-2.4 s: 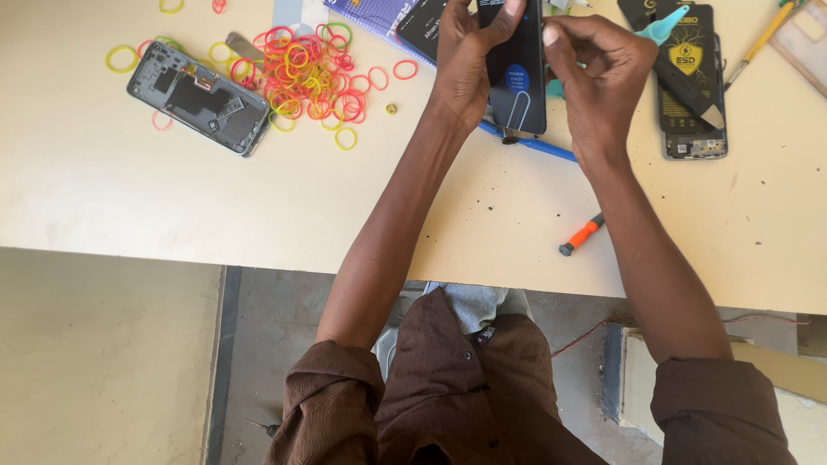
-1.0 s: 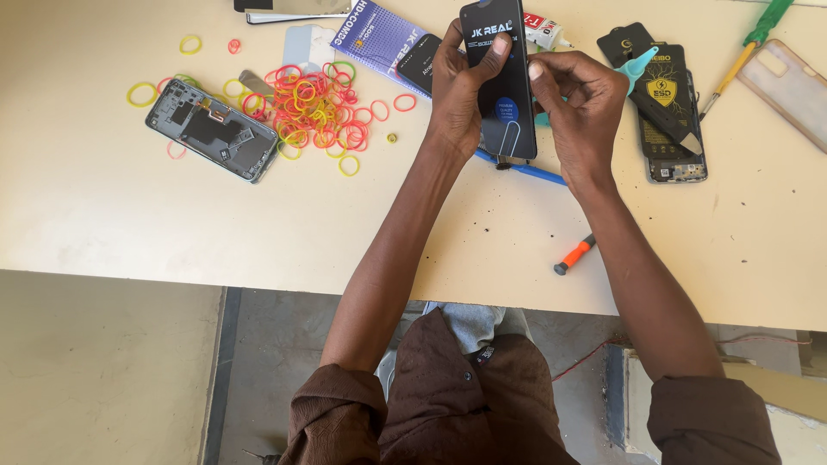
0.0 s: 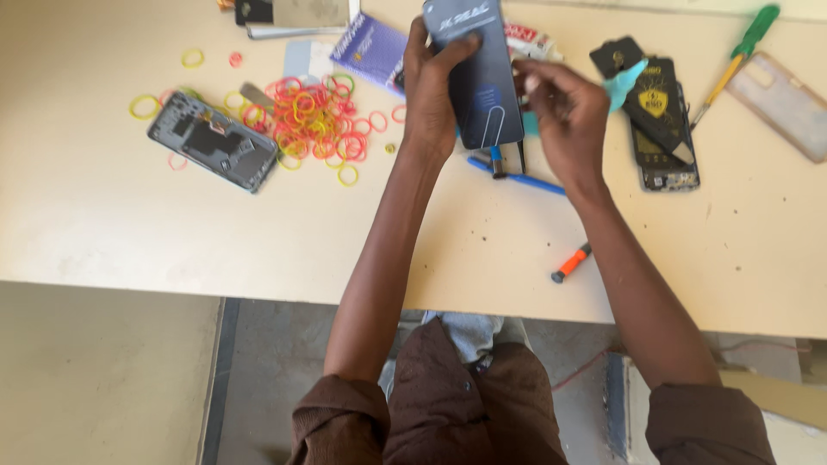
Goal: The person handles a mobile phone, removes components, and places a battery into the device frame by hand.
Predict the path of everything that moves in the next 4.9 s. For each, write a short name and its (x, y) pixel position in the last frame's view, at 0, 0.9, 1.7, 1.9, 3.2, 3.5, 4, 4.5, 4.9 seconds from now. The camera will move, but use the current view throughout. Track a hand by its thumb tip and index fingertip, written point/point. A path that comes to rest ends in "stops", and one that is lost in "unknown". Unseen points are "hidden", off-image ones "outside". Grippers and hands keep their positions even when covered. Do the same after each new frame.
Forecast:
Oppo phone with blue screen sticker: (473, 67) (414, 32) (434, 43) (427, 57) (439, 66) (444, 72) (444, 72) (399, 75) (402, 70)
black phone showing a call screen: hidden (464, 101) (550, 50) (506, 79) (437, 132) stops
left hand: (477, 38)/(460, 21) (360, 12)/outside outside (363, 1)/(460, 16) (369, 19)/(458, 24) (377, 20)/(477, 41) (402, 29)/(470, 56) (350, 39)/(406, 57) (334, 29)/(413, 46)
right hand: (523, 78)/(516, 61) (463, 141)/(483, 62) (599, 13)/(525, 11) (527, 38)/(484, 42) (502, 115)/(493, 98) (495, 122)/(491, 112) (502, 119)/(493, 115) (428, 190)/(418, 184) (425, 196)/(422, 190)

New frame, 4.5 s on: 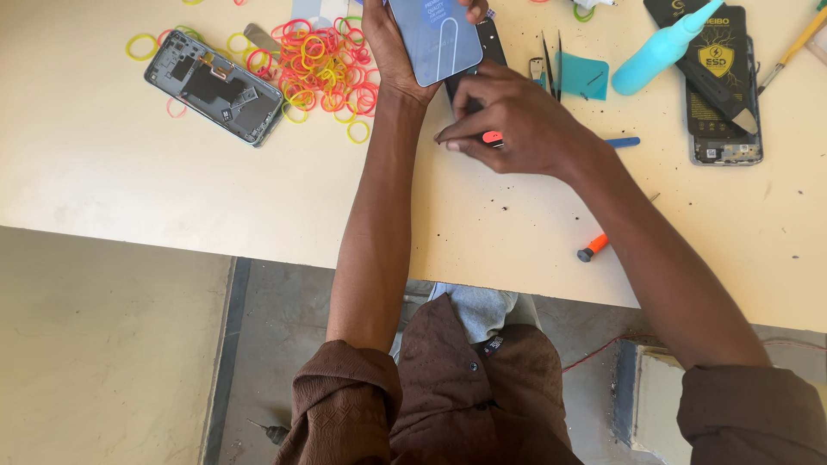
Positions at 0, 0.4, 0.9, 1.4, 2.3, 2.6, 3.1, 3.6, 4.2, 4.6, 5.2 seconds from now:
Oppo phone with blue screen sticker: (430, 15) (435, 8) (442, 15) (463, 4) (496, 32) (492, 20) (468, 13) (479, 11) (497, 1) outside outside
right hand: (456, 152)/(445, 144) (452, 159)/(449, 152) (447, 148)/(449, 147) (526, 124)/(542, 108) (491, 14)/outside outside (468, 89)/outside (473, 80)/outside (478, 83)/outside (482, 80)/outside (545, 6)/outside

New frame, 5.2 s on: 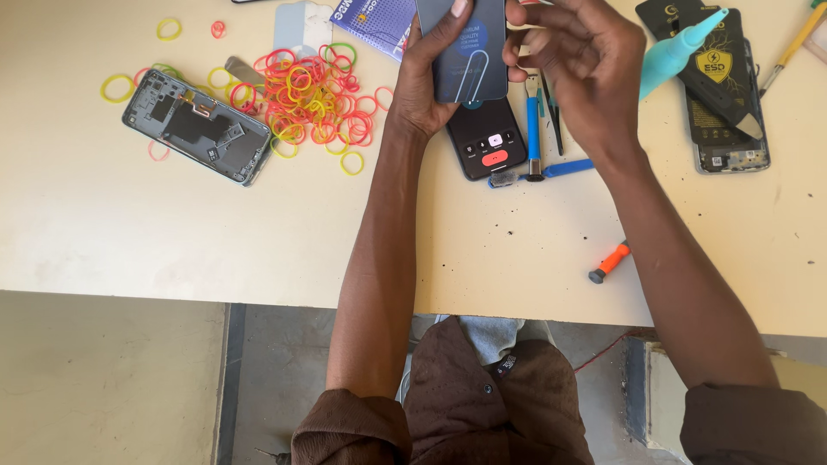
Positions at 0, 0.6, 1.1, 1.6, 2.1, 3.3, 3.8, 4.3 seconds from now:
Oppo phone with blue screen sticker: (465, 28) (473, 44) (470, 55) (466, 84) (468, 63) (445, 43) (447, 47) (450, 54)
black tweezers: (552, 108) (552, 90) (532, 69) hidden hidden (539, 71) (526, 81) (529, 96)
left hand: outside/(495, 2) (454, 13)/(512, 19) (445, 19)/(508, 37) (424, 25)/(495, 55) (434, 20)/(497, 39) outside/(469, 4) (395, 2)/(472, 16) (398, 4)/(475, 24)
right hand: (529, 41)/(532, 5) (553, 89)/(548, 61) (547, 83)/(552, 78) unknown

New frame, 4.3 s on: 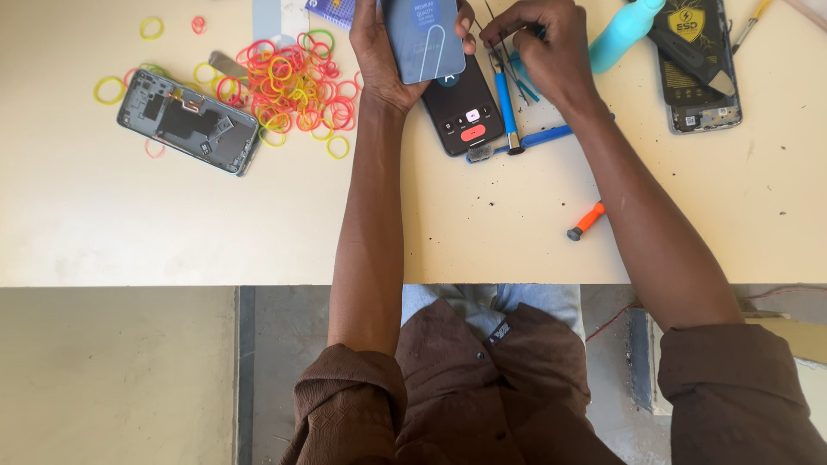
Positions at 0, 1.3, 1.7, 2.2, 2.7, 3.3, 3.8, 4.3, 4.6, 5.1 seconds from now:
Oppo phone with blue screen sticker: (424, 21) (424, 33) (421, 38) (425, 39) (425, 39) (422, 40) (403, 34) (397, 8) (409, 4) outside
blue toothbrush: (543, 136) (543, 136) (528, 126) (563, 132) (562, 134) (583, 104) stops
blue-handled metal pry tool: (505, 103) (504, 110) (513, 82) (527, 91) (527, 91) (527, 91) hidden hidden hidden hidden
black tweezers: (504, 58) (511, 3) stops
left hand: outside outside/(446, 5) outside/(442, 7) outside/(445, 11) outside/(445, 12) outside/(439, 11) outside/(399, 1) outside outside outside
right hand: (527, 37)/(492, 34) (507, 103)/(505, 76) (540, 117)/(529, 95) (562, 151)/(552, 142) (571, 140)/(563, 128) (557, 118)/(539, 111) (514, 51)/(487, 42) (499, 56)/(477, 48) stops

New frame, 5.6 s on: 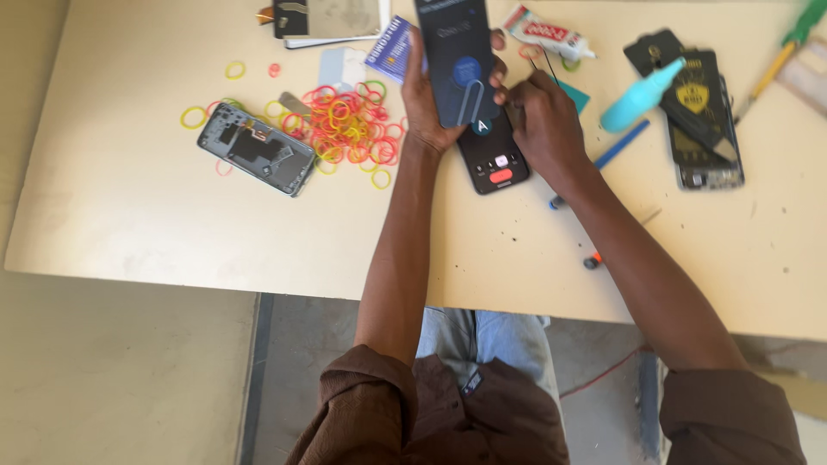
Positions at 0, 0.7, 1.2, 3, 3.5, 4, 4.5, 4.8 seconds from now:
Oppo phone with blue screen sticker: (456, 59) (458, 61) (462, 66) (473, 106) (476, 80) (478, 73) (468, 69) (469, 68)
left hand: (406, 26)/(481, 21) (394, 31)/(482, 30) (395, 36)/(486, 37) (434, 60)/(486, 82) (418, 43)/(504, 58) (413, 36)/(501, 50) (403, 37)/(491, 42) (407, 38)/(495, 44)
right hand: (519, 104)/(514, 99) (528, 102)/(508, 95) (529, 104)/(512, 98) (537, 102)/(513, 104) stops

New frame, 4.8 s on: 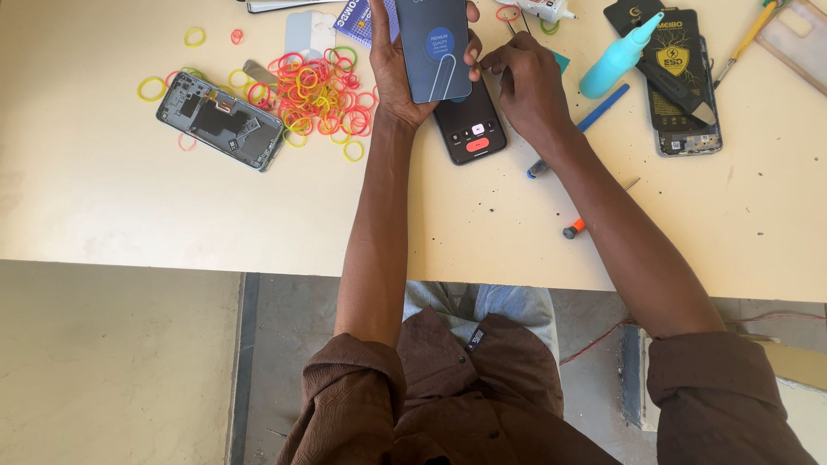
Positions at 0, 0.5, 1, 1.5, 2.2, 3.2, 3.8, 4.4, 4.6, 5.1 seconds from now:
blue toothbrush: (583, 125) (583, 125) (583, 125) (583, 125) (583, 125) (583, 125) (583, 125) (583, 125) (547, 139) (548, 149)
blue-handled metal pry tool: hidden hidden hidden hidden hidden (518, 102) (518, 102) (518, 102) (518, 102) (509, 87)
black tweezers: (521, 28) (521, 28) (521, 28) (521, 28) (521, 28) (503, 45) (503, 35) stops
left hand: (367, 1)/(460, 6) outside/(456, 5) (365, 2)/(455, 7) outside/(453, 6) (357, 7)/(433, 15) (366, 4)/(435, 21) (365, 4)/(444, 11) (360, 1)/(443, 3) stops
right hand: (511, 71)/(491, 66) (511, 69)/(489, 64) (510, 68)/(487, 64) (509, 72)/(484, 67) (509, 68)/(485, 65) (544, 61)/(518, 43) (527, 119)/(513, 103) (540, 167)/(546, 135) (541, 155)/(548, 141) (532, 118)/(537, 99)

